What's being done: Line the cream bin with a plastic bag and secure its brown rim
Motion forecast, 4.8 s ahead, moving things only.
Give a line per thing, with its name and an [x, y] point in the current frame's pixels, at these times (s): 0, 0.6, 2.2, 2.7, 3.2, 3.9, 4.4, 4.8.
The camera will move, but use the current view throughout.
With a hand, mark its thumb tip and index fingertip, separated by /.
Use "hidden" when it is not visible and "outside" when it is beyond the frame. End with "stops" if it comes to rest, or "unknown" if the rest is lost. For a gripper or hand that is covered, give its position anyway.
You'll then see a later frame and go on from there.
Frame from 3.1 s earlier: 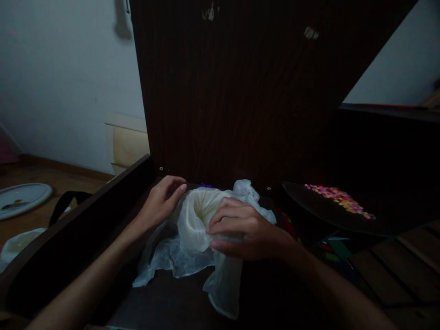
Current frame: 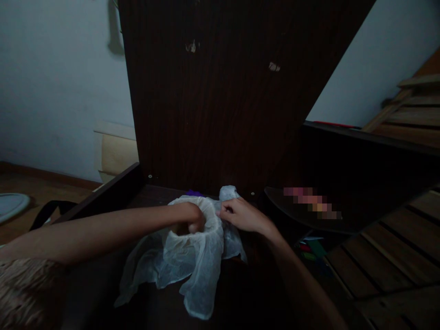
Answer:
brown square bin rim: hidden hidden hidden [251, 242] [251, 242] [256, 244] [307, 221] [240, 207]
left hand: [212, 232]/[207, 227] [201, 199]/[199, 202] unknown
right hand: [217, 213]/[227, 220] [214, 202]/[211, 205] [214, 225]/[212, 224] [255, 230]/[252, 230] [254, 242]/[255, 236] [267, 245]/[269, 246] [325, 219]/[330, 214] [258, 200]/[264, 197]

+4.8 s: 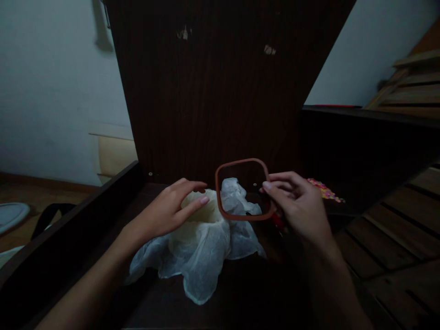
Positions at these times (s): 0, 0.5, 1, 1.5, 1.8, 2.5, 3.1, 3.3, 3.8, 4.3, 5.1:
brown square bin rim: [244, 190] [205, 196] [202, 196] [201, 205] [201, 205] [203, 198] [201, 206] stops
left hand: [207, 200]/[208, 190] [189, 183]/[188, 175] [189, 181]/[190, 176] [186, 192]/[190, 189] [186, 193]/[190, 188] [183, 194]/[192, 177] [191, 228]/[193, 185] stops
right hand: [262, 183]/[267, 180] [222, 191]/[227, 193] [223, 194]/[223, 197] [221, 203]/[222, 204] [221, 205]/[224, 206] [216, 182]/[214, 186] [201, 187]/[198, 190] [201, 186]/[199, 189] [215, 212]/[210, 187] [216, 225]/[211, 188] [217, 229]/[210, 191]

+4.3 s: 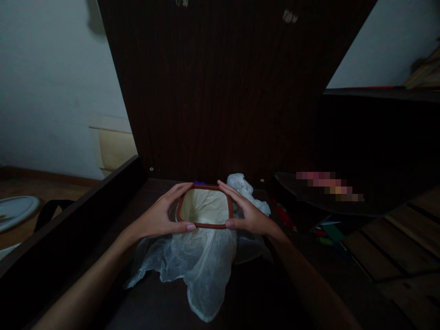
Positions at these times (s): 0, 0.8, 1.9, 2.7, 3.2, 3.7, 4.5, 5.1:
translucent white plastic liner bag: [202, 246] [202, 248] [207, 245] [212, 256] [208, 246] [210, 249] [212, 252] [215, 233]
left hand: [196, 226]/[197, 184] [196, 228]/[197, 185] [184, 194]/[182, 187] [209, 232]/[203, 187] [209, 236]/[208, 197] [208, 236]/[206, 209] [196, 242]/[203, 221] [202, 257]/[199, 223]
right hand: [222, 227]/[217, 185] [223, 232]/[215, 188] [221, 240]/[231, 191] [206, 225]/[202, 222] unknown

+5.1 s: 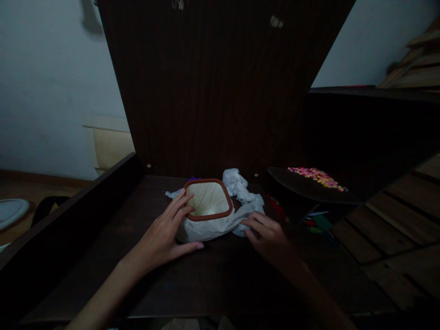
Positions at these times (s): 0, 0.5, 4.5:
small cream bin: [208, 213] [209, 212] [198, 218]
translucent white plastic liner bag: [212, 222] [209, 219] [197, 226]
brown square bin rim: [209, 199] [209, 199] [199, 204]
left hand: [200, 243]/[196, 212] [187, 232]/[184, 200] [185, 238]/[187, 202]
right hand: [246, 226]/[239, 228] [239, 204]/[233, 199] unknown

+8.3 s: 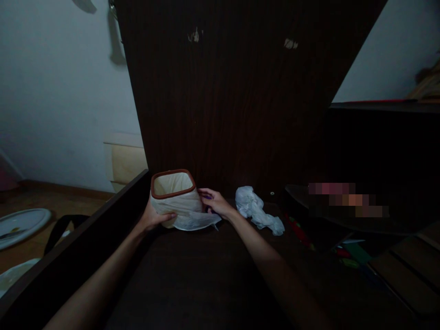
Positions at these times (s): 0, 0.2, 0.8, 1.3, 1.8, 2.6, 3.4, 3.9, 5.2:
small cream bin: [175, 200] [177, 200] [186, 205] [183, 205] [182, 203] [178, 198] [178, 194] stops
translucent white plastic liner bag: [181, 207] [183, 208] [193, 215] [189, 217] [186, 209] [180, 203] [179, 200] stops
brown square bin rim: [173, 183] [175, 184] [186, 189] [182, 185] [180, 185] [177, 184] [178, 180] stops
left hand: [177, 214]/[168, 191] [177, 215]/[168, 189] [182, 222]/[178, 191] [181, 218]/[180, 193] [181, 217]/[179, 191] [179, 210]/[163, 184] [170, 211]/[150, 176] [179, 198]/[177, 187] [208, 253]/[214, 230]
right hand: [199, 198]/[197, 192] [198, 208]/[195, 200] [208, 193]/[212, 192] [213, 211]/[211, 203] [208, 204]/[210, 199] [186, 174]/[187, 173] [230, 203]/[230, 209] [257, 216]/[252, 217] unknown

